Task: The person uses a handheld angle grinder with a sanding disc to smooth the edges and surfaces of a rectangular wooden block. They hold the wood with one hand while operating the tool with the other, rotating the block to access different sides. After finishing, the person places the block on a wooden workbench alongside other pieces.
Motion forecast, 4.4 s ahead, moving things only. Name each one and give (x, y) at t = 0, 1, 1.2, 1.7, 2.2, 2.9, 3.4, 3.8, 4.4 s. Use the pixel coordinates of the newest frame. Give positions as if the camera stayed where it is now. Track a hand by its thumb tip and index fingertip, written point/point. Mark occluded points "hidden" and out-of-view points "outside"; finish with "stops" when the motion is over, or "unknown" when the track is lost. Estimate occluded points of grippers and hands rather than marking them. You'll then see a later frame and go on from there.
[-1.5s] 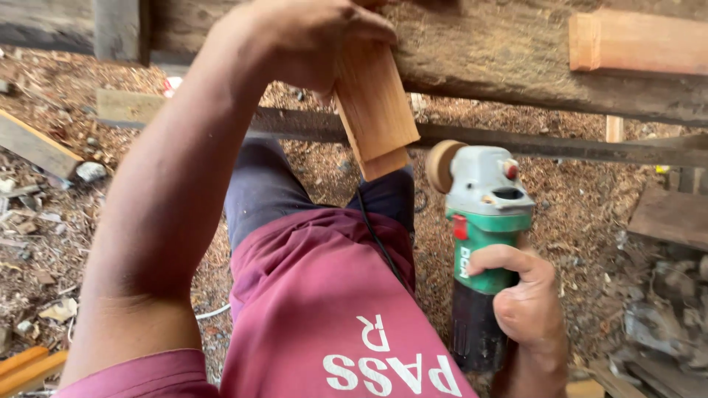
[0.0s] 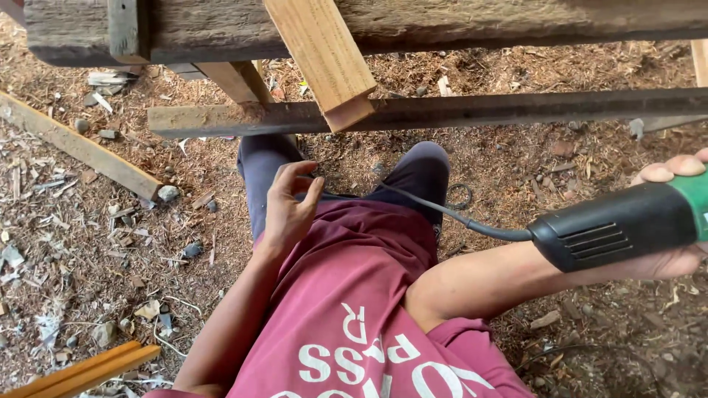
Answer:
green angle grinder with sanding disc: (680, 212) outside outside (492, 130) (491, 153) (496, 163) (493, 157) (499, 166) (522, 171)
pale wooden block with tenon ends: (310, 33) (310, 33) (310, 33) (310, 33) (310, 33) outside (242, 18) outside outside
left hand: (320, 179)/(317, 167) (309, 193)/(307, 183) (327, 196)/(327, 188) (492, 235)/(471, 172) (451, 251)/(432, 202) outside (212, 17)/(204, 22) (209, 30)/outside outside
right hand: (701, 254)/outside (703, 219)/outside (704, 225)/outside (490, 186)/(446, 160) (494, 202)/(471, 174) (501, 215)/(481, 183) (508, 208)/(482, 177) (508, 211)/(487, 181) (527, 220)/(508, 185)

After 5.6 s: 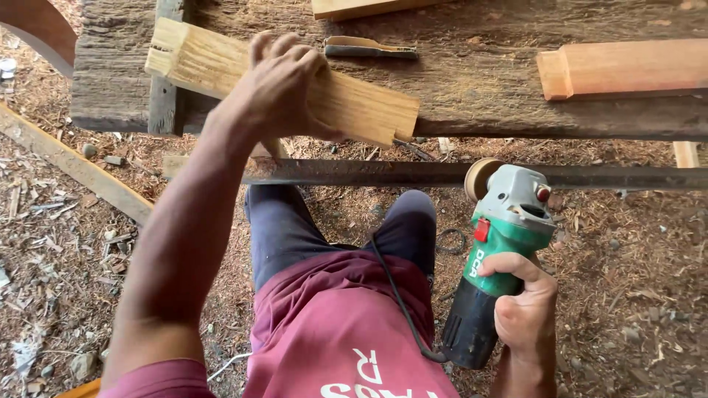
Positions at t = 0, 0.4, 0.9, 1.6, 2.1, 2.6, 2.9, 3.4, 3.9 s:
green angle grinder with sanding disc: (499, 256) (487, 234) (483, 215) (477, 187) (460, 180) (462, 176) (461, 177) (477, 176) (463, 181)
pale wooden block with tenon ends: (282, 84) (268, 79) (312, 87) (262, 78) (245, 77) (244, 82) (246, 81) (250, 78) (241, 81)
left hand: (340, 145)/(322, 73) (340, 134)/(340, 56) (349, 128)/(352, 65) (339, 131)/(339, 63) (337, 131)/(337, 63) (340, 132)/(337, 62) (339, 136)/(337, 62) (338, 133)/(336, 61) (341, 134)/(335, 67)
right hand: (505, 307)/(484, 278) (492, 287)/(468, 259) unknown

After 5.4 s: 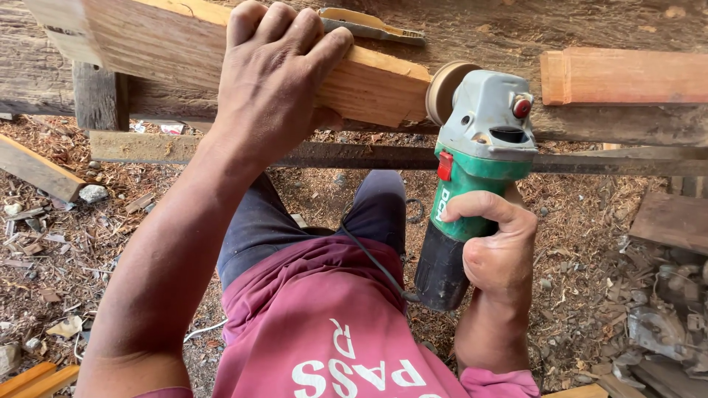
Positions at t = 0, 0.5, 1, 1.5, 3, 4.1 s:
green angle grinder with sanding disc: (473, 188) (473, 186) (488, 182) (483, 196) (477, 183) (481, 174)
right hand: (475, 247)/(448, 221) (475, 243)/(448, 215) (487, 243)/(465, 212) (486, 264)/(457, 232) (479, 246)/(451, 213) (483, 235)/(457, 204)

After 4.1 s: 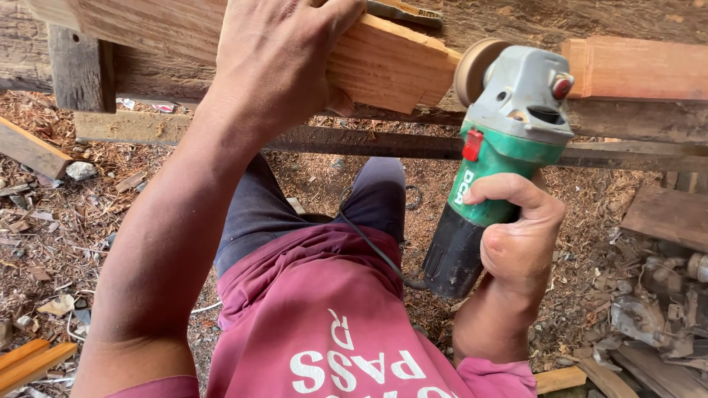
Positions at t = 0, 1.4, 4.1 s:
green angle grinder with sanding disc: (498, 174) (466, 238) (470, 234)
pale wooden block with tenon ends: (238, 33) (265, 54) (358, 81)
left hand: (344, 113)/(349, 18) (330, 88)/(356, 44) (323, 75)/(333, 69)
right hand: (495, 237)/(470, 204) (472, 293)/(438, 269) (471, 297)/(447, 267)

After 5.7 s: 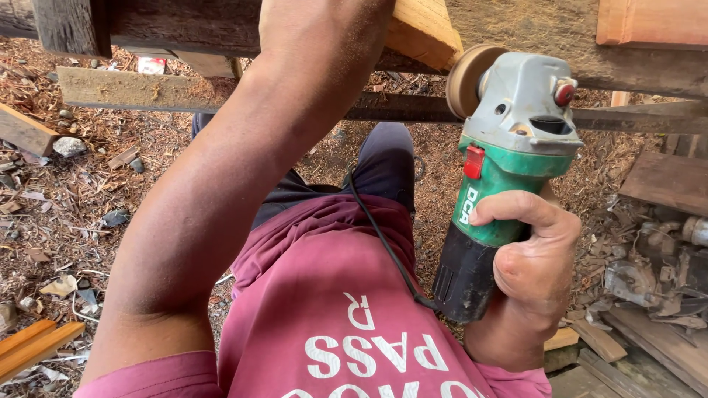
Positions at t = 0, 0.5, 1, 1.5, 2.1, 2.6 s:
green angle grinder with sanding disc: (503, 188) (512, 188) (490, 188) (487, 191) (511, 208) (498, 200)
pale wooden block with tenon ends: hidden hidden (390, 33) (385, 27) outside outside
right hand: (500, 264)/(477, 228) (507, 257)/(490, 224) (497, 250)/(467, 223) (497, 251)/(465, 223) (512, 257)/(496, 228) (488, 244)/(478, 229)

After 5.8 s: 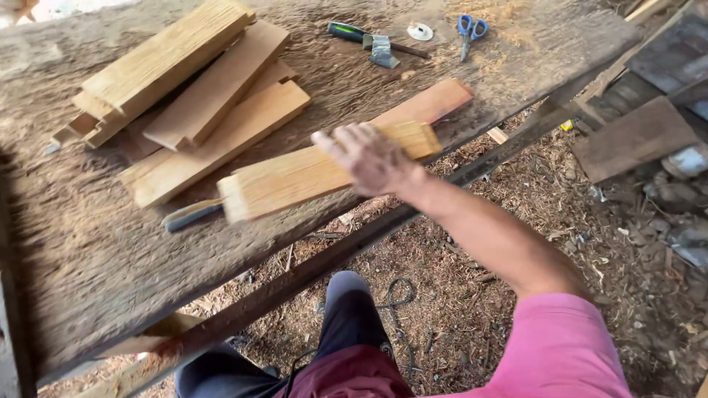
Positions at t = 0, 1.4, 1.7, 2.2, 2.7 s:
green angle grinder with sanding disc: hidden outside (201, 320) (305, 174) (306, 149)
pale wooden block with tenon ends: (329, 169) (410, 105) (408, 99) (415, 94) (408, 98)
right hand: (350, 157)/(316, 138) (378, 138)/(364, 104) (383, 152)/(383, 114) (407, 142)/(409, 114) (389, 144)/(398, 112)

